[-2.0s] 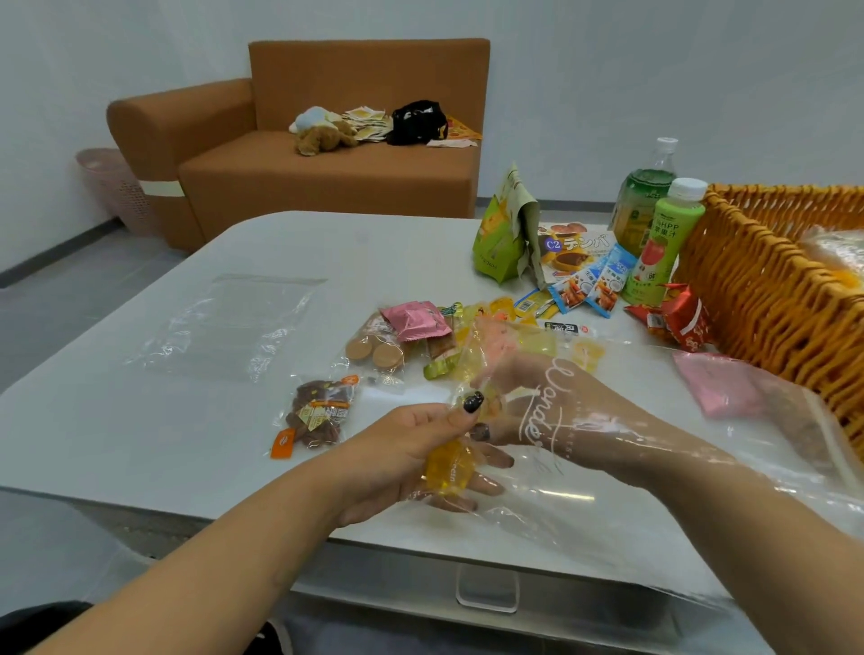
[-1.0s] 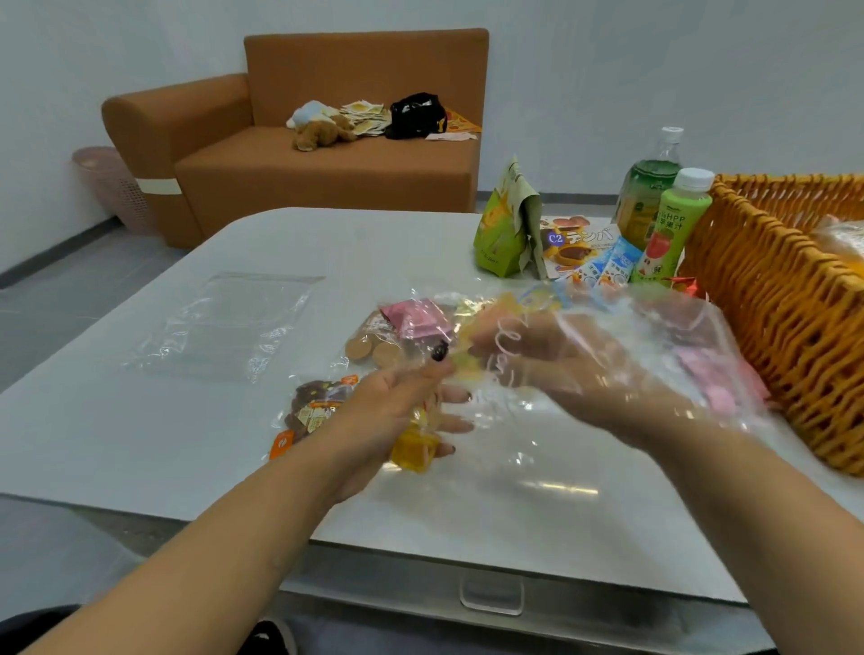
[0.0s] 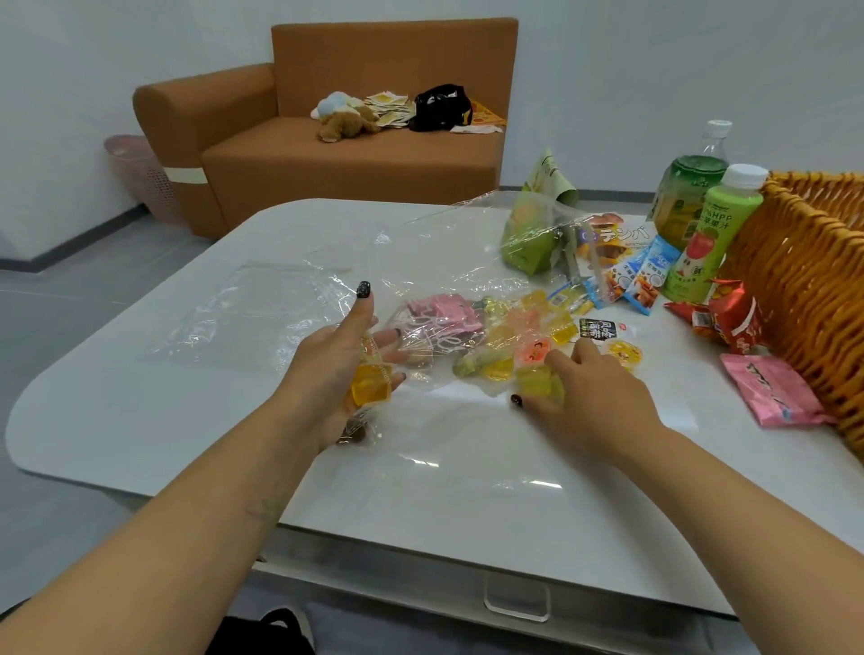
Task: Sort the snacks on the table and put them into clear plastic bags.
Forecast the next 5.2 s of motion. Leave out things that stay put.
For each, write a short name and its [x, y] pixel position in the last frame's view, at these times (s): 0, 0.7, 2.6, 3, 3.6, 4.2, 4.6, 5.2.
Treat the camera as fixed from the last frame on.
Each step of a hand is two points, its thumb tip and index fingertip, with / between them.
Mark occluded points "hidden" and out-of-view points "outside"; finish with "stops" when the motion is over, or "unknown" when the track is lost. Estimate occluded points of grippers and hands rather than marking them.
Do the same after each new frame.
clear plastic bag with white lettering: [466, 297] [463, 291] [620, 427] [627, 438] [616, 417] [616, 401] [606, 401] [628, 424]
orange-yellow jelly cup: [369, 385] [364, 379] [444, 457] [453, 469] [442, 459] [446, 456] [439, 444] [449, 467]
pale yellow jelly cup: hidden hidden [458, 419] [467, 428] [459, 420] [451, 416] [443, 406] [453, 430]
pale yellow jelly cup: [539, 382] [594, 337] hidden hidden [486, 397] [475, 393] [462, 388] [485, 407]
pale yellow jelly cup: hidden [608, 373] hidden hidden [528, 430] [513, 357] [504, 344] [514, 345]
left hand: [371, 285]/[384, 316] [362, 278]/[380, 308] [488, 371]/[501, 384] [498, 383]/[523, 406] [489, 369]/[503, 379] [485, 367]/[502, 376] [479, 359]/[491, 364] [491, 374]/[513, 393]
right hand: [516, 390]/[544, 354] [583, 313]/[572, 328] unknown

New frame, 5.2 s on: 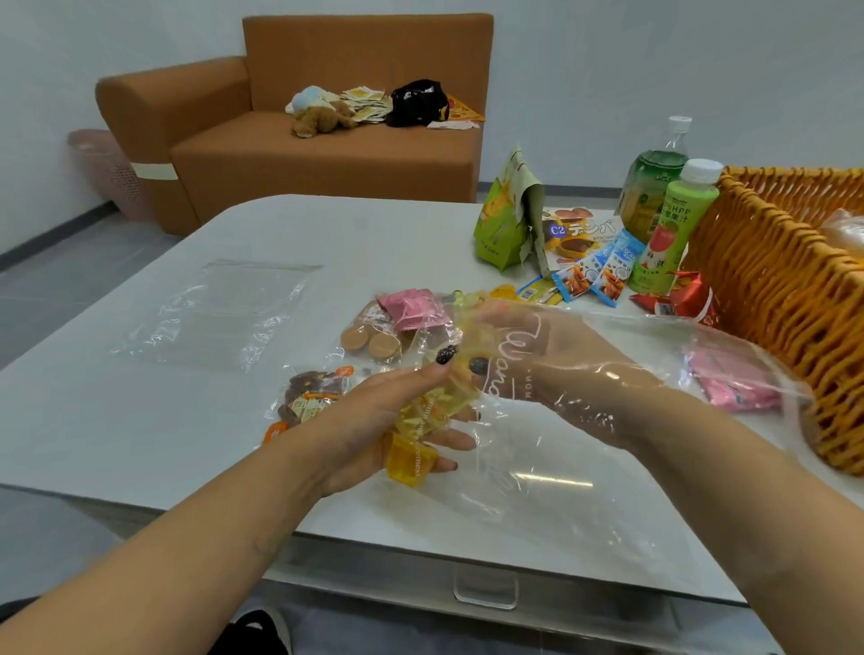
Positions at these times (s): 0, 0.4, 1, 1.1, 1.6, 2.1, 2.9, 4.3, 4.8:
clear plastic bag with white lettering: [581, 412] [597, 426] [573, 409] [569, 400] [439, 295] [414, 287] [387, 291] [522, 414] [552, 427]
orange-yellow jelly cup: [409, 461] [427, 485] [430, 482] [428, 476] [383, 413] [373, 398] [328, 409] [390, 488] [407, 486]
pale yellow jelly cup: [413, 424] [427, 440] [422, 442] [419, 436] [358, 390] [348, 377] [304, 385] [386, 443] [402, 442]
pale yellow jelly cup: [445, 400] [462, 419] [435, 403] [435, 395] [358, 351] [345, 344] [304, 347] [408, 402] [421, 406]
pale yellow jelly cup: [470, 338] [456, 362] [444, 347] [437, 340] [326, 320] [314, 315] [277, 314] [409, 351] [421, 351]
orange-yellow jelly cup: [589, 345] [589, 345] [589, 345] [589, 345] [589, 345] [566, 347] hidden [506, 383] [539, 387]
orange-yellow jelly cup: hidden hidden hidden hidden [528, 321] [528, 321] hidden [455, 347] [472, 334]
left hand: [450, 367]/[473, 385] [449, 366]/[487, 388] [437, 343]/[488, 361] [436, 343]/[480, 356] [338, 308]/[383, 327] [328, 301]/[371, 327] [286, 303]/[327, 320] [400, 352]/[429, 349] [408, 345]/[444, 347]
right hand: [466, 376]/[462, 340] [478, 379]/[475, 376] [474, 417]/[435, 375] [477, 401]/[442, 364] [623, 315]/[626, 298] [547, 358]/[562, 347] [519, 341]/[529, 335] [495, 349]/[472, 361] [486, 344]/[478, 336]

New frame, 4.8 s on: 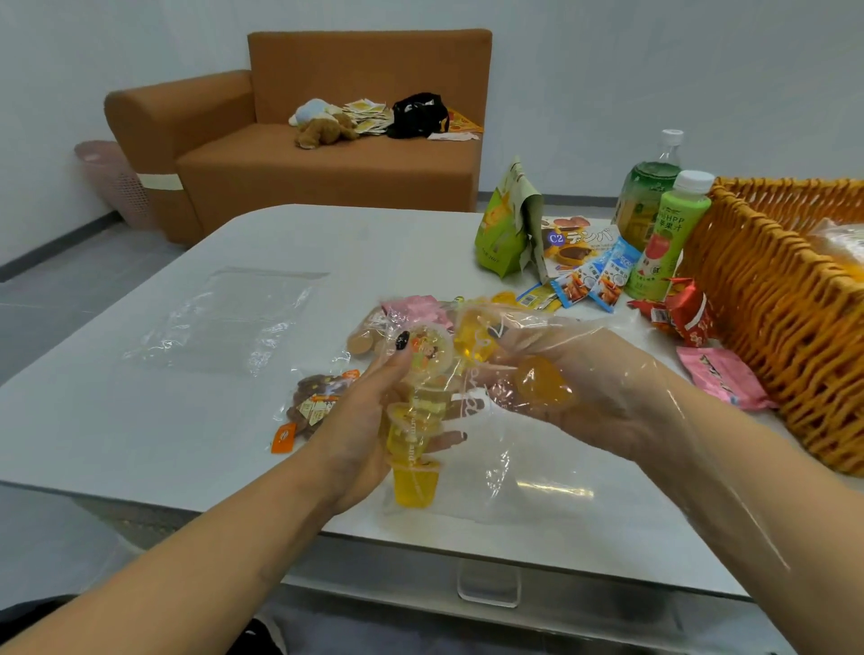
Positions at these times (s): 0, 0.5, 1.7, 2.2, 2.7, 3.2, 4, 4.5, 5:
clear plastic bag with white lettering: [553, 425] [565, 429] [581, 406] [575, 386] [498, 324] [383, 254] [362, 232] [345, 222] [354, 236]
orange-yellow jelly cup: [414, 483] [435, 508] [437, 506] [438, 505] [405, 456] [349, 374] [331, 366] [323, 359] [335, 366]
pale yellow jelly cup: [409, 442] [433, 459] [435, 459] [430, 459] hidden hidden hidden hidden hidden
pale yellow jelly cup: [427, 406] [456, 418] [455, 426] hidden hidden hidden hidden hidden hidden
pale yellow jelly cup: [427, 354] [437, 361] [443, 379] [427, 382] [349, 345] [276, 311] [255, 300] [241, 294] hidden
orange-yellow jelly cup: [541, 382] hidden [566, 461] [480, 454] [421, 408] [349, 321] [316, 308] [297, 299] [310, 303]
orange-yellow jelly cup: [477, 336] [484, 367] [466, 360] [454, 356] [402, 324] [293, 290] [272, 279] [257, 273] [274, 287]
pale yellow jelly cup: hidden hidden hidden hidden hidden hidden hidden [441, 355] [455, 379]
pale yellow jelly cup: hidden hidden hidden hidden hidden hidden [462, 369] [453, 403] [463, 441]
small green-yellow wrapped snack: [445, 359] [445, 359] [445, 359] [445, 359] [445, 359] [445, 359] [445, 359] [408, 340] [416, 382]
left hand: [415, 348]/[449, 351] [452, 372]/[480, 366] [474, 386]/[489, 390] [467, 389]/[495, 385] [401, 336]/[436, 340] [312, 281]/[343, 302] [284, 268]/[327, 277] [278, 259]/[318, 272] [290, 273]/[326, 281]
right hand: [490, 346]/[482, 338] [471, 368]/[497, 360] [503, 456]/[472, 391] [506, 395]/[480, 386] [533, 292]/[503, 283] [472, 362]/[496, 300] [424, 337]/[445, 311] [425, 357]/[423, 334] [437, 378]/[440, 354]

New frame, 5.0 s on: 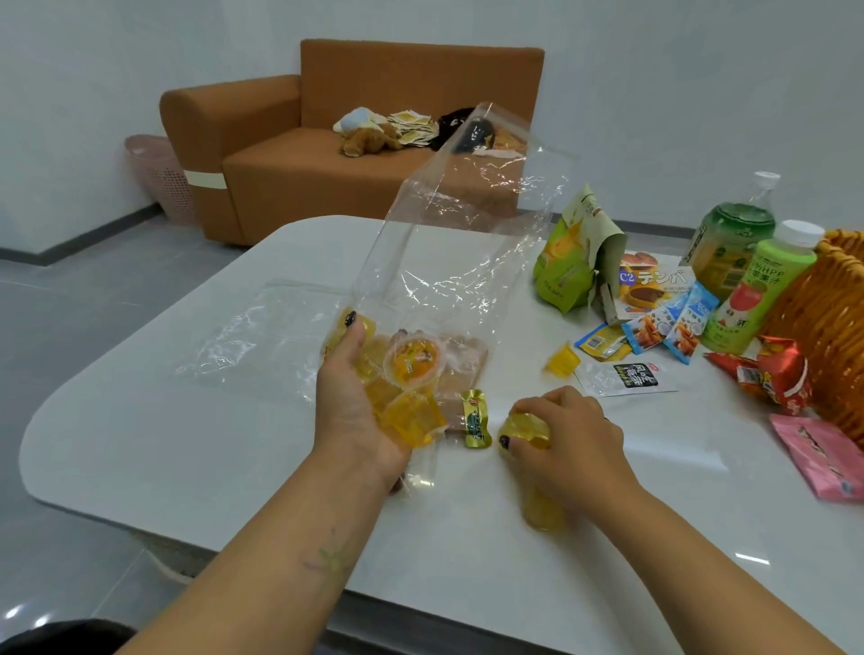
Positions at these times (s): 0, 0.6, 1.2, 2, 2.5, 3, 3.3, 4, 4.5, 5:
clear plastic bag with white lettering: [445, 277] [492, 293] [540, 378] [661, 522] [678, 560] [682, 551] [691, 577] [701, 568] [702, 558] [687, 545]
orange-yellow jelly cup: [414, 417] [447, 446] [455, 548] [497, 614] [503, 639] [498, 629] [501, 654] outside outside outside
pale yellow jelly cup: hidden hidden hidden hidden [505, 587] [497, 579] [500, 602] [518, 603] [525, 620] [515, 608]
pale yellow jelly cup: hidden hidden [391, 422] [479, 450] [502, 467] [491, 457] [503, 470] [515, 472] [515, 483] [493, 479]
orange-yellow jelly cup: [414, 359] [453, 381] [472, 480] [540, 571] [555, 607] [548, 593] [556, 628] [579, 636] outside [576, 636]
orange-yellow jelly cup: [356, 325] [393, 338] [420, 389] [530, 441] [556, 458] [544, 447] [559, 464] [568, 460] [558, 464] [533, 446]
pale yellow jelly cup: [525, 429] [561, 413] [706, 397] [665, 533] [632, 525] [603, 518] [551, 549] [551, 553] [559, 574] [550, 562]
pale yellow jelly cup: hidden hidden [682, 424] [778, 560] hidden hidden hidden [598, 483] [565, 500] [548, 482]
pale yellow jelly cup: [543, 508] [555, 524] stops
left hand: [375, 311]/[411, 322] [410, 325]/[452, 339] [440, 397]/[483, 404] [537, 472]/[520, 442] [553, 497]/[549, 461] [542, 490]/[543, 454] [548, 511]/[563, 479] [598, 550]/[574, 476] [586, 534]/[580, 493] [566, 526]/[574, 502]
right hand: [507, 428]/[508, 400] [554, 422]/[553, 392] [713, 382]/[664, 387] [676, 559]/[647, 520] unknown

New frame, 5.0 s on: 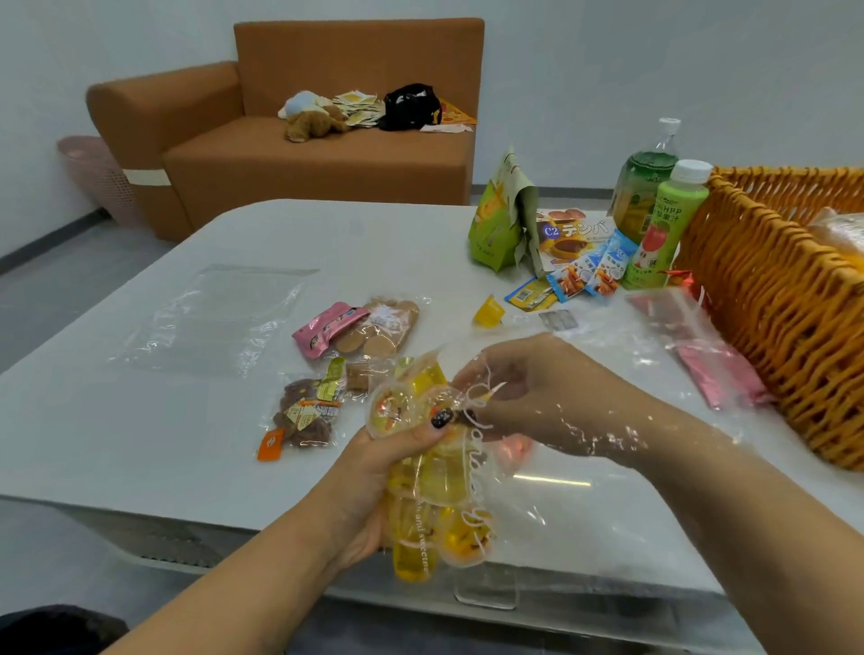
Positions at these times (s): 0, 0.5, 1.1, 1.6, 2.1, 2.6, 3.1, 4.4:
clear plastic bag with white lettering: [560, 446] [407, 326] [387, 318] [408, 339] [497, 403] [537, 460] [543, 454] [551, 421]
orange-yellow jelly cup: [413, 559] [360, 468] [350, 467] [350, 481] [375, 528] [392, 552] [397, 555] [415, 537]
pale yellow jelly cup: [410, 519] [332, 443] [321, 441] [326, 449] [373, 491] [390, 516] [393, 518] [411, 500]
pale yellow jelly cup: [390, 411] [274, 375] [260, 376] [273, 377] [346, 390] [374, 409] [375, 405] [375, 390]
orange-yellow jelly cup: [464, 535] [388, 415] [376, 411] [383, 430] [427, 495] [447, 531] [451, 531] [466, 513]
orange-yellow jelly cup: [427, 377] [294, 341] [278, 341] [292, 339] [380, 359] [409, 374] [412, 376] [414, 362]
pale yellow jelly cup: [443, 477] [347, 391] [336, 390] [346, 400] [406, 449] [426, 476] [428, 475] [430, 460]
pale yellow jelly cup: [441, 408] [326, 351] [315, 351] [327, 357] [403, 391] [432, 417] hidden [435, 397]
orange-yellow jelly cup: [492, 408] [492, 408] [464, 412] [529, 342] [571, 361] [469, 389] [454, 369] [462, 367]
pink jelly cup: [515, 439] [515, 439] [543, 413] [567, 391] [639, 383] [533, 426] [525, 425] [483, 458]
left hand: [455, 443]/[468, 424] [336, 353]/[351, 343] [325, 350]/[334, 342] [341, 365]/[353, 355] [406, 409]/[411, 386] [430, 440]/[440, 405] [438, 462]/[453, 416] [434, 432]/[459, 390]
right hand: [464, 412]/[451, 397] [548, 333]/[551, 328] [433, 433]/[474, 426] [510, 335]/[535, 354] [571, 371]/[563, 376] [469, 402]/[466, 409] [476, 414]/[444, 381] [499, 443]/[472, 405]

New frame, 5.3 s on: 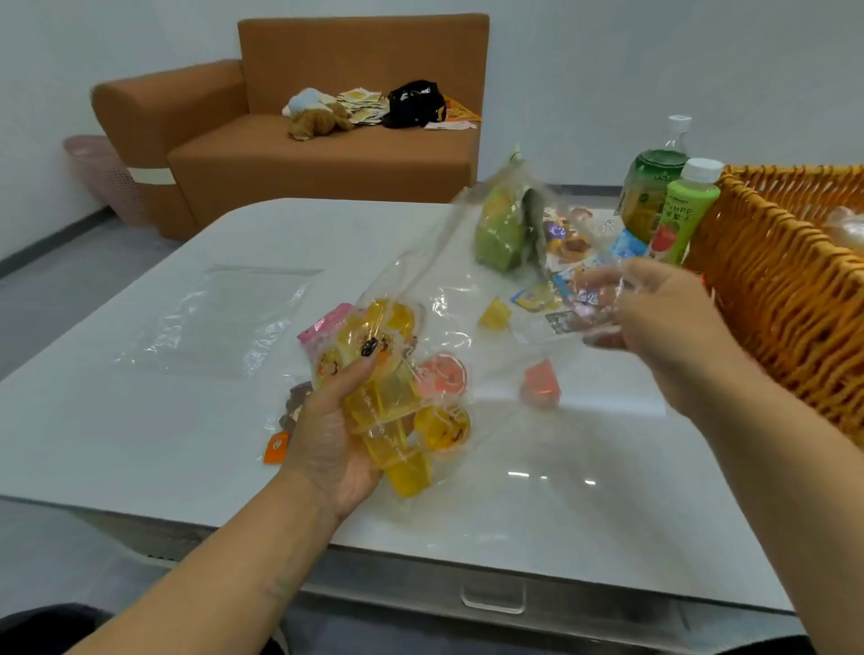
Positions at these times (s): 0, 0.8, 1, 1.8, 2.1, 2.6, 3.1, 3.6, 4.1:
clear plastic bag with white lettering: [466, 324] [360, 275] [372, 288] [514, 405] [547, 427] [537, 416] [526, 391] [516, 350] [442, 284]
orange-yellow jelly cup: [409, 474] [339, 422] [350, 432] [409, 509] [420, 526] [413, 527] [416, 515] [417, 501] [401, 433]
pale yellow jelly cup: [386, 443] [308, 403] [321, 410] [403, 475] [417, 491] [407, 493] [409, 480] [408, 465] [381, 404]
pale yellow jelly cup: [331, 365] [234, 344] [249, 349] [379, 378] [398, 387] [381, 386] [371, 376] [361, 368] [323, 330]
orange-yellow jelly cup: [443, 427] [363, 370] [377, 380] [458, 482] [475, 499] [461, 497] [462, 483] [461, 466] [430, 390]
orange-yellow jelly cup: [354, 331] [247, 308] [265, 315] [413, 349] [431, 356] [416, 356] [404, 345] [392, 339] [340, 300]
pale yellow jelly cup: [394, 396] [311, 353] [326, 360] [432, 435] [449, 451] [434, 450] [428, 434] [421, 417] [375, 358]
pale yellow jelly cup: [385, 351] hidden hidden hidden hidden [433, 387] [425, 377] [412, 365] hidden
orange-yellow jelly cup: [390, 321] [282, 289] [298, 297] [450, 353] [471, 362] [454, 359] [443, 345] [426, 332] [368, 286]
pink jelly cup: [440, 378] [347, 327] [361, 335] [475, 432] [496, 450] [497, 466] [499, 450] [496, 431] [455, 350]
pink jelly cup: [540, 382] hidden hidden [616, 365] [571, 407] [550, 403] [507, 352] [466, 352] [404, 288]
pale yellow jelly cup: hidden [449, 432] [471, 381] [556, 351] [514, 386] [492, 422] [483, 408] [473, 401] [423, 330]
left hand: [381, 355]/[402, 337] [296, 311]/[315, 306] [313, 316]/[338, 310] [444, 398]/[451, 383] [455, 411]/[470, 394] [437, 409]/[457, 394] [427, 393]/[448, 381] [426, 384]/[441, 366] [367, 315]/[399, 302]
right hand: [586, 297]/[573, 286] [405, 443]/[435, 416] [436, 382]/[460, 392] [546, 356]/[524, 328] [518, 392]/[491, 370] [481, 378]/[474, 377] [510, 390]/[488, 346] [483, 349]/[462, 319] [559, 281]/[555, 263]

